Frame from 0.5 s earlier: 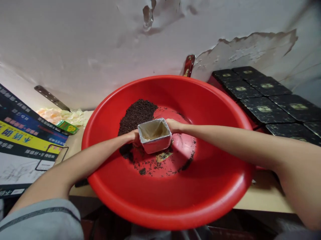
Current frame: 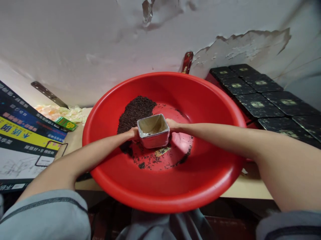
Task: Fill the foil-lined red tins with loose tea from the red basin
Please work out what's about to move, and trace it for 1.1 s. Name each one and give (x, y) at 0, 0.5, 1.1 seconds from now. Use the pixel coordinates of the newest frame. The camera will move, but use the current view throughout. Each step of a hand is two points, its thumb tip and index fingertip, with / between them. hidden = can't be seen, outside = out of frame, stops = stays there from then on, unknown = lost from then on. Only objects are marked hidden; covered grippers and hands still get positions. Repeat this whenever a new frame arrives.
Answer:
red foil-lined tin: (153, 131) (148, 137) (132, 143)
thin translucent pink plastic bag: (153, 130) (149, 137) (138, 139)
right hand: (155, 133)/(156, 132) (157, 135)/(157, 134) (153, 127)/(147, 120)

